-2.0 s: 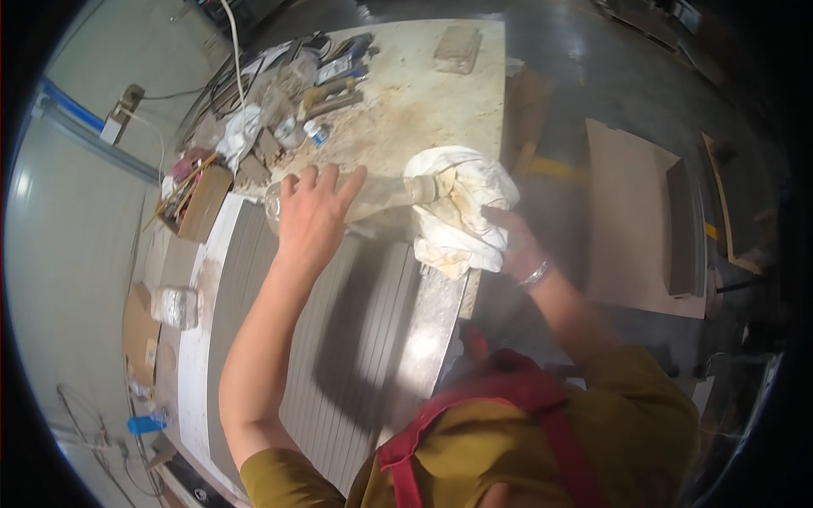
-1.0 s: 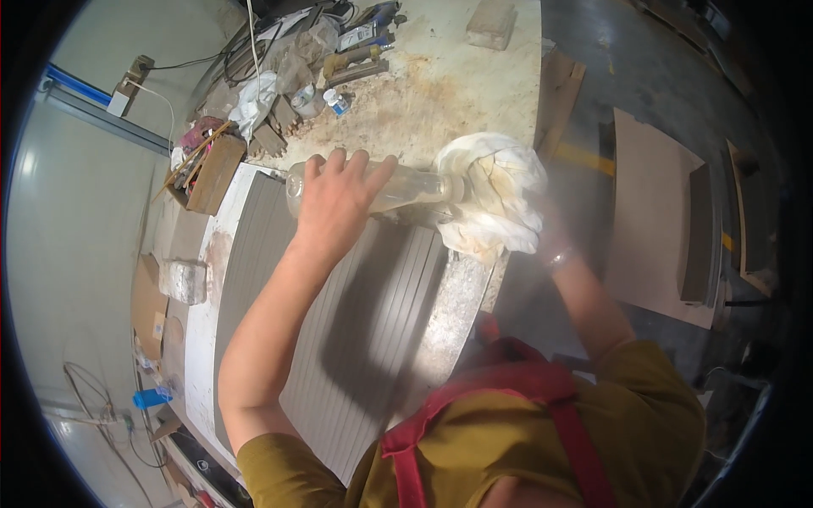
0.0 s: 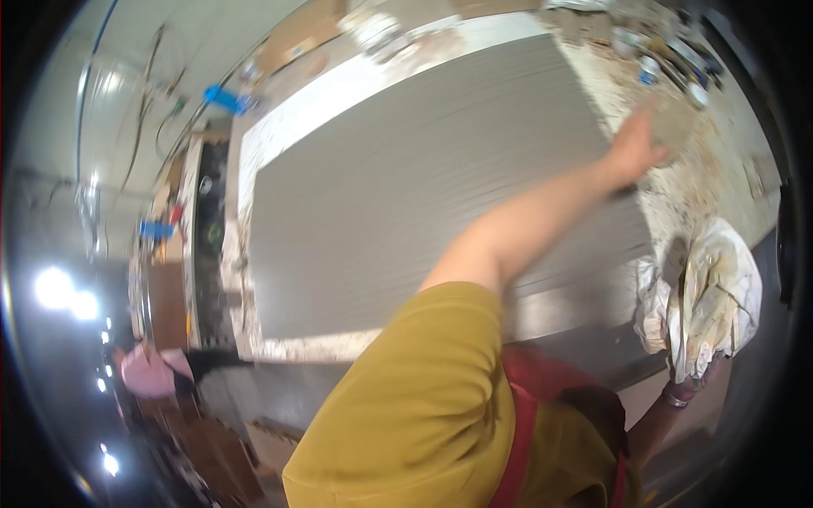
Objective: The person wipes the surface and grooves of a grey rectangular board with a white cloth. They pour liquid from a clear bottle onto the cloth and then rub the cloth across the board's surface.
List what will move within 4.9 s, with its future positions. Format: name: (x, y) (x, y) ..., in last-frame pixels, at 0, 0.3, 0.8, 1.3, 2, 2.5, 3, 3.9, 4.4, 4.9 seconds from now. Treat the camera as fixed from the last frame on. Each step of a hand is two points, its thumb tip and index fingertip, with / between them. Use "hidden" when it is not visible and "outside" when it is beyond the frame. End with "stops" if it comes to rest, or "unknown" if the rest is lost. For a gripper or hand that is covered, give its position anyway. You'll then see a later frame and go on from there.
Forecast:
stained white cloth: (705, 295) (631, 186) (310, 286) (457, 195) (381, 250) (284, 281) (308, 262) (273, 259) (294, 235) (297, 228)
clear plastic bottle: (676, 122) (696, 120) stops
left hand: (668, 156)/(650, 99) (310, 257)/(280, 230) (299, 333)/(282, 316) (274, 331)/(252, 303) (292, 322)/(262, 283) (298, 341)/(268, 306) (302, 342)/(271, 306) (233, 270)/(259, 249) (233, 263)/(251, 242) (247, 246)/(254, 233)
right hand: (692, 350)/(708, 340) (664, 248)/(657, 227) (347, 334)/(316, 309) (479, 254)/(463, 223) (394, 280)/(373, 247) (312, 305)/(285, 303) (327, 295)/(306, 287) (291, 296)/(269, 291) (314, 276)/(293, 267) (319, 264)/(293, 258)

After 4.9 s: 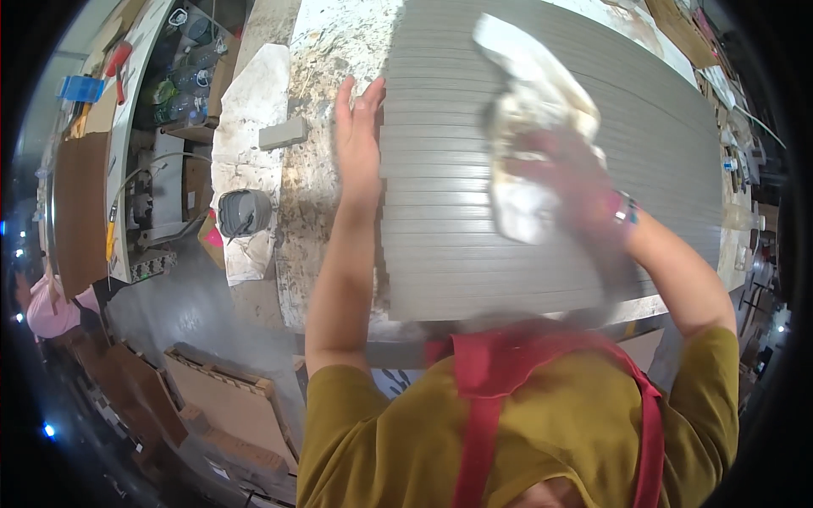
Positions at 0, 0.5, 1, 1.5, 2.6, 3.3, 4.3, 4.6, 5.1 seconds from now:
stained white cloth: (536, 123) (479, 110) (630, 171) (572, 112) (642, 152) (458, 69) (501, 67) (461, 52) (444, 48)
left hand: (358, 96)/(357, 77) (377, 103)/(372, 78) (372, 102)/(372, 86) (357, 104)/(356, 89) (358, 101)/(359, 83) (365, 103)/(372, 89) (370, 105)/(373, 89) (375, 97)/(365, 79) (385, 74)/(389, 69)
right hand: (542, 195)/(509, 168) (465, 183)/(437, 168) (613, 223)/(613, 171) (549, 173)/(539, 155) (601, 176)/(600, 152) (439, 147)/(416, 131) (479, 132)/(465, 110) (448, 123)/(429, 100) (404, 106)/(384, 83)

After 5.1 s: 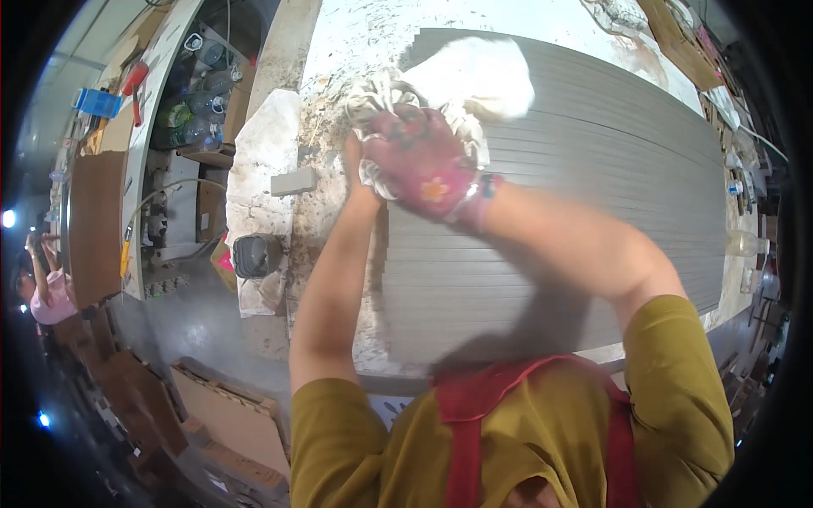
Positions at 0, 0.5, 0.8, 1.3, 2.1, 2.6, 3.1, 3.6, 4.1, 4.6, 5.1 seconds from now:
stained white cloth: (432, 104) (450, 91) (442, 85) (609, 126) (447, 60) (433, 54) (449, 51) (478, 37) (610, 62) (640, 74) (529, 55)
left hand: (379, 126)/(383, 119) (369, 122)/(374, 104) (360, 122)/(374, 109) (380, 101)/(382, 91) (380, 101)/(381, 94) (370, 72)/(375, 64) (366, 62)/(385, 59) (385, 66)/(386, 57) (388, 43)/(398, 43) (383, 38)/(400, 41) (373, 42)/(377, 46)
right hand: (396, 164)/(376, 143) (417, 153)/(405, 132) (377, 137)/(367, 121) (575, 151)/(570, 131) (406, 103)/(389, 81) (394, 89)/(381, 65) (408, 94)/(395, 70) (434, 48)/(432, 31) (580, 74)/(579, 62) (620, 77)/(617, 63) (496, 52)/(492, 34)

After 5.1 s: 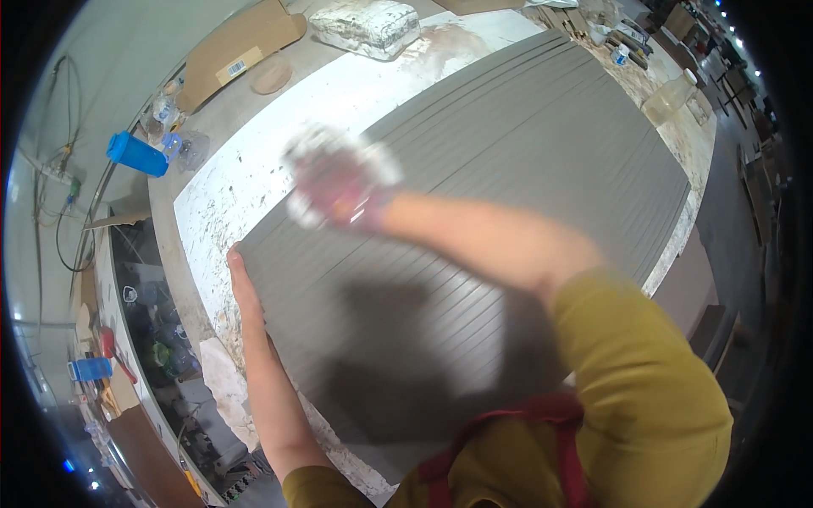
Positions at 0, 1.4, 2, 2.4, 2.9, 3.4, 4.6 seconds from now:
stained white cloth: (337, 171) (440, 205) (379, 336) (351, 365) (393, 332) (360, 328) (368, 372)
left hand: (232, 252)/(242, 242) (309, 410)/(288, 383) (372, 444)/(333, 420) (370, 433)/(337, 411) unknown
right hand: (308, 199)/(295, 184) (447, 229)/(427, 213) (418, 379)/(392, 377) (391, 401)/(360, 405) (423, 367)/(396, 371) (383, 355)/(351, 305) (395, 417)/(379, 411)

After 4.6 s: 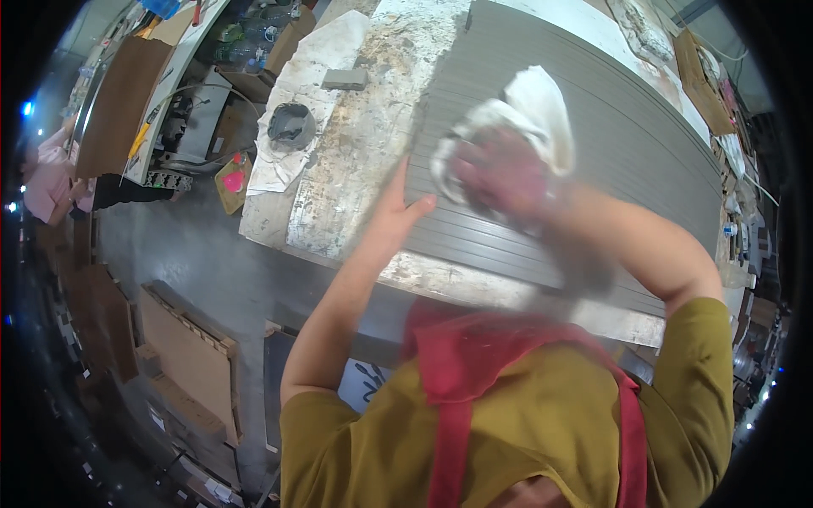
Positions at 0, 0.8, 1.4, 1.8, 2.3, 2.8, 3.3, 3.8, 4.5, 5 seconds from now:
stained white cloth: (506, 133) (626, 265) (725, 240) (705, 335) (715, 351) (689, 353) (680, 367) (700, 345) (692, 347) (688, 356)
clear plastic bottle: (737, 277) (737, 277) (737, 277) (737, 277) (737, 277) (737, 277) (717, 294) (731, 293) (721, 296) (727, 269)
left hand: (440, 199)/(412, 155) (618, 240)/(618, 195) (732, 300)/(732, 289) (747, 321)/(743, 304) (723, 357)/(721, 349) (729, 273)/(733, 256) (710, 294)/(725, 284) (730, 281)/(736, 297) (712, 292)/(724, 303) (717, 280)/(729, 253)
right hand: (471, 189)/(460, 173) (657, 254)/(640, 229) (733, 338)/(745, 314) (705, 340)/(709, 322) (710, 369)/(719, 351) (697, 355)/(695, 337) (686, 361)/(688, 354) (699, 350)/(699, 343) (694, 346)/(696, 336) (683, 370)/(692, 366)

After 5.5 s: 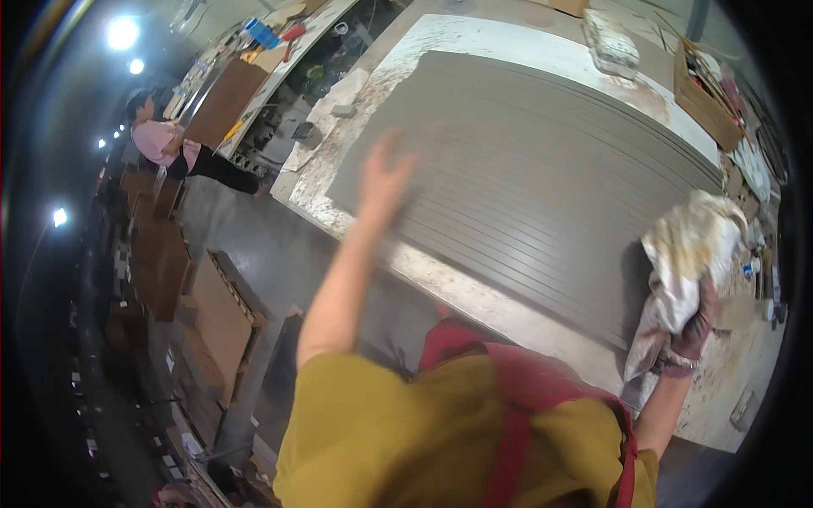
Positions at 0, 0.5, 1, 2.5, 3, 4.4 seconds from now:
stained white cloth: (686, 260) (483, 200) (442, 173) (388, 170) (477, 176) (459, 131)
left hand: (422, 166)/(402, 139) (340, 167)/(357, 161) (331, 151)/(365, 151) (341, 129)/(374, 122) (351, 127)/(378, 123) (378, 113)/(386, 106)
right hand: (703, 283)/(699, 262) (485, 221)/(468, 195) (440, 198)/(422, 177) (383, 185)/(373, 175) (471, 201)/(458, 176) (444, 143)/(432, 132)

